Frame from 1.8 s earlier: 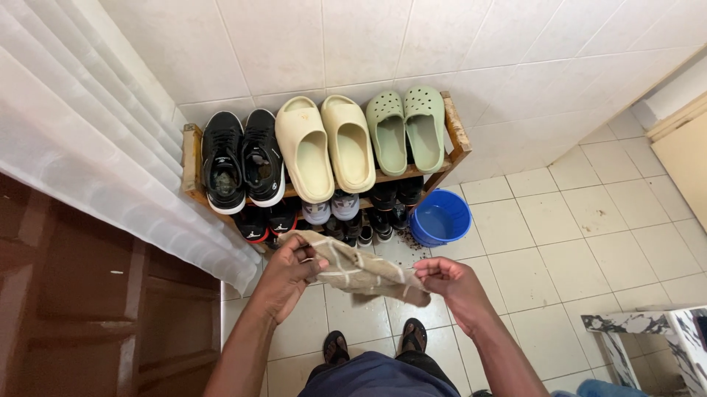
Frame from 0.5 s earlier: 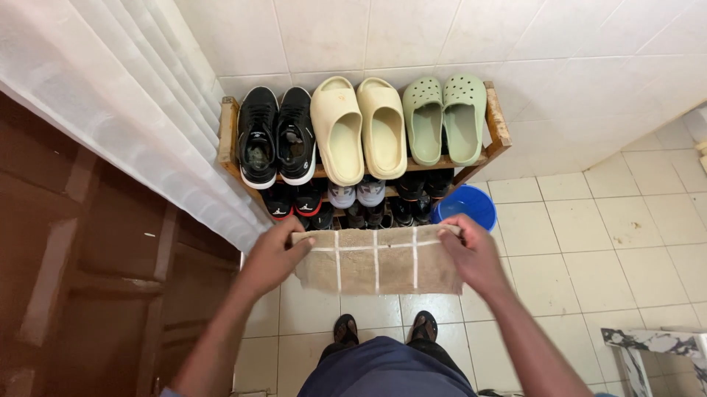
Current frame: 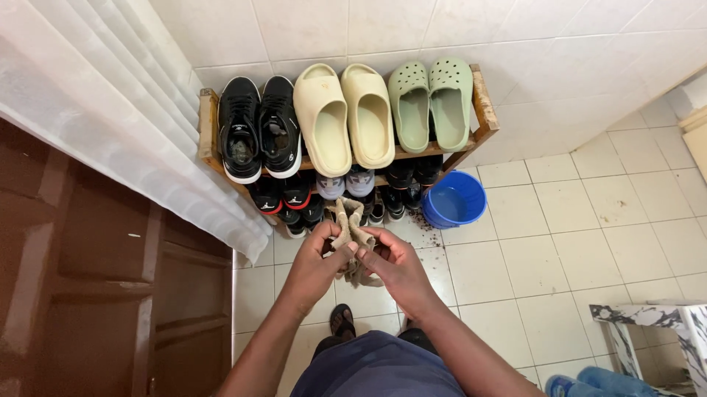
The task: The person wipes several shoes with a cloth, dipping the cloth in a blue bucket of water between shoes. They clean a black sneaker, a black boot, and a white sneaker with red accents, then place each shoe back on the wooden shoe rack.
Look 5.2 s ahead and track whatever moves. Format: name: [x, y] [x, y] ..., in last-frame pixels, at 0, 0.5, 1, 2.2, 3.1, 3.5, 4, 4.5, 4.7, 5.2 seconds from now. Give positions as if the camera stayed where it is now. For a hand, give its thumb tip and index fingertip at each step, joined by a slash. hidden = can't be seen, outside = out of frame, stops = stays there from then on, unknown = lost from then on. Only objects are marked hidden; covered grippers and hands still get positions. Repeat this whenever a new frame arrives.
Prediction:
beige cloth with white stripes: [352, 237] [357, 229] [361, 207] [420, 222] [504, 208] [468, 188] [428, 209] [428, 214] [428, 216] [427, 221]
left hand: [351, 244]/[342, 248] [294, 237]/[286, 234] [278, 214]/[274, 206] [353, 214]/[356, 200] [461, 217]/[468, 215] [449, 200]/[451, 198] [425, 216]/[423, 211] [425, 196]/[429, 217] [426, 225]/[430, 227] [426, 214]/[414, 217]
right hand: [356, 252]/[356, 228] [428, 210]/[418, 214] [457, 191]/[449, 182] [514, 221]/[514, 202] [543, 197]/[537, 195] [499, 193]/[495, 190] [438, 228]/[427, 221] [434, 212]/[437, 219] [432, 211]/[439, 220] [439, 228]/[438, 225]

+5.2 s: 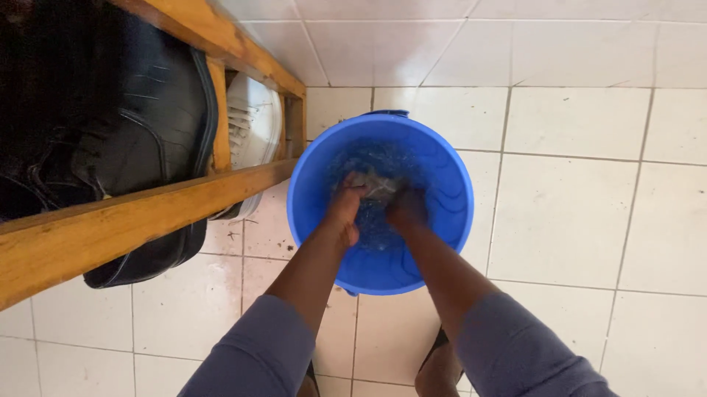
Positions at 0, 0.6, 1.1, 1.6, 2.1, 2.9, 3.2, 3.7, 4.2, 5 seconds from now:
beige cloth with white stripes: [376, 186] [380, 222] [361, 236] [363, 251] hidden hidden [370, 241] hidden hidden hidden
left hand: [367, 181]/[351, 170] [359, 210]/[366, 213] [342, 203]/[357, 225] [371, 193]/[371, 223] [355, 214]/[369, 227] [363, 226]/[367, 225] [364, 211]/[358, 217] [382, 215]/[390, 227] [400, 226]/[387, 251] [353, 230]/[354, 246]
right hand: [396, 207]/[400, 195] [401, 204]/[418, 193] [378, 213]/[381, 225] [381, 225]/[364, 232] [354, 261]/[375, 213] [343, 288]/[347, 289] [351, 276]/[391, 190] [386, 262]/[394, 222] [379, 282]/[384, 276] [342, 278]/[360, 232]

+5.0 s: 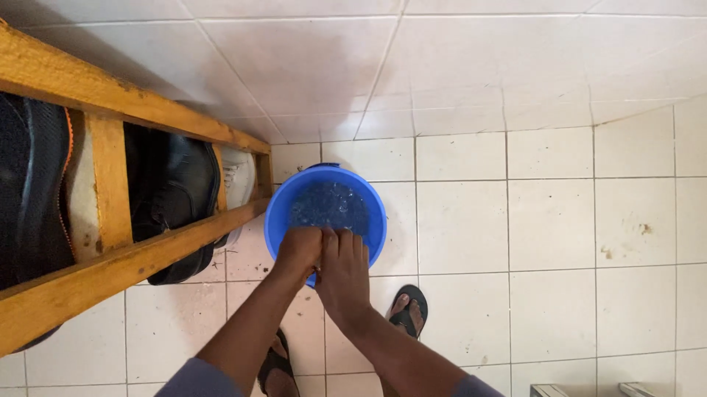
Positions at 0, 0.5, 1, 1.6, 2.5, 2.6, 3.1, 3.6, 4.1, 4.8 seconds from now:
beige cloth with white stripes: hidden hidden hidden hidden [375, 246] [374, 252] [301, 366] outside hidden hidden
left hand: [321, 237]/[324, 249] [316, 240]/[321, 254] [317, 242]/[321, 256] [322, 244]/[320, 257] [317, 265]/[297, 228] [322, 275]/[306, 243] outside/[294, 333] outside unknown
right hand: [316, 266]/[322, 230] [315, 269]/[322, 255] [310, 275]/[313, 265] [310, 284]/[308, 275] [389, 258]/[391, 245] [381, 268]/[390, 245] outside/[319, 324] outside unknown

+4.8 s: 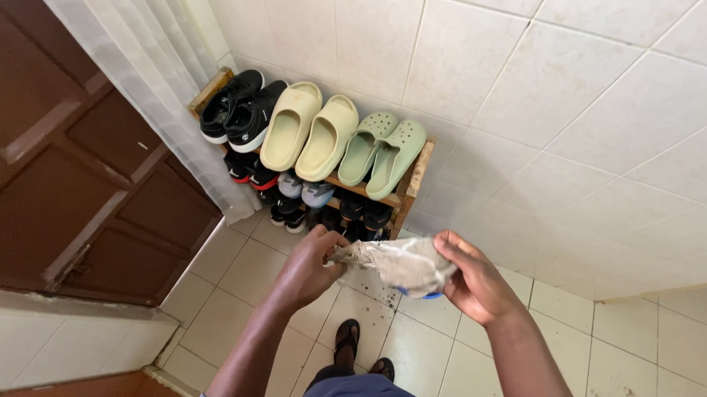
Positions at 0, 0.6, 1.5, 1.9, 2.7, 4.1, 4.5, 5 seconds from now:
beige cloth with white stripes: [398, 265] [330, 234] [207, 181] [226, 186] [257, 205] [421, 154] [407, 154] [392, 136]
left hand: [343, 270]/[347, 251] [321, 250]/[329, 223] [189, 166]/[181, 157] [204, 165]/[228, 155] [268, 165]/[280, 159] [375, 162]/[379, 135] [381, 168]/[385, 144] [384, 144]/[391, 143]
right hand: [440, 245]/[432, 244] [362, 220]/[346, 204] [249, 172]/[251, 176] [255, 148]/[251, 156] [283, 196]/[270, 196] [409, 165]/[420, 155] [411, 152]/[418, 148] [409, 135]/[420, 130]

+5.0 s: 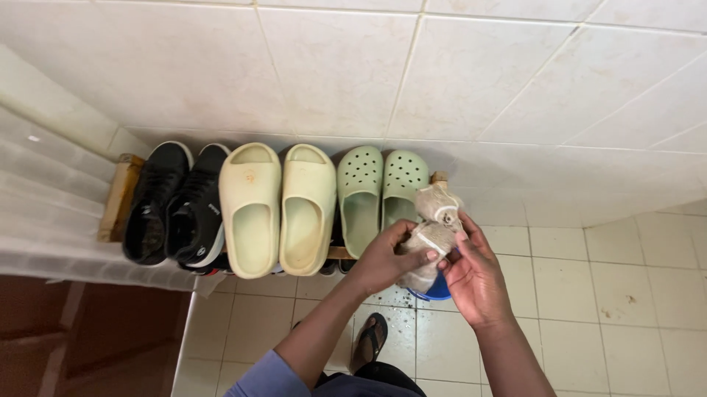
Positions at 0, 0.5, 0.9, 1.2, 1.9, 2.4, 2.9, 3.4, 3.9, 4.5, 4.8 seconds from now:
beige cloth with white stripes: [431, 234] [343, 283] [246, 287] [204, 302] outside outside outside outside [328, 382] outside outside
black sneaker with yellow insole: hidden hidden hidden hidden [254, 325] [254, 325] [254, 325] [254, 325] [304, 289] [271, 369] outside
left hand: [435, 259]/[427, 237] [328, 326]/[336, 305] [251, 334]/[246, 296] [193, 351]/[194, 312] outside/[225, 390] outside outside [287, 363]/[285, 346] [311, 289]/[310, 274] outside/[291, 379] outside
right hand: [459, 233]/[457, 210] [359, 263]/[351, 252] [248, 301]/[241, 263] [199, 303]/[207, 267] outside/[254, 395] outside outside outside/[330, 383] [334, 383]/[338, 367] outside outside

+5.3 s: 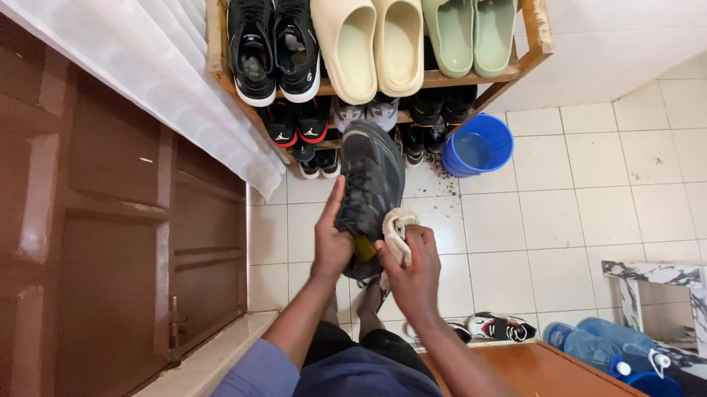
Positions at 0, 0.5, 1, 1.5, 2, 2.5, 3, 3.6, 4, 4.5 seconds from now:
beige cloth with white stripes: [398, 234] [386, 214] [383, 178] [415, 128] [382, 186] [359, 230] [374, 140] [355, 222] [378, 103] [370, 200]
black sneaker with yellow insole: [368, 196] [363, 194] [365, 199] [366, 214] [354, 196] [335, 181] [349, 216] [337, 174] [351, 194] [330, 159]
left hand: [357, 222]/[342, 176] [352, 208]/[336, 165] [349, 214]/[357, 164] [358, 214]/[362, 173] [336, 210]/[341, 165] [318, 193]/[311, 157] [336, 203]/[341, 160] [319, 184]/[315, 152] [334, 187]/[324, 148] [313, 170]/[300, 135]
right hand: [378, 244]/[394, 236] [374, 219]/[383, 216] [386, 180]/[393, 173] [396, 140]/[426, 121] [377, 196]/[385, 190] [353, 234]/[358, 219] [371, 132]/[385, 126] [358, 223]/[362, 218] [377, 90]/[392, 83] [362, 203]/[369, 209]

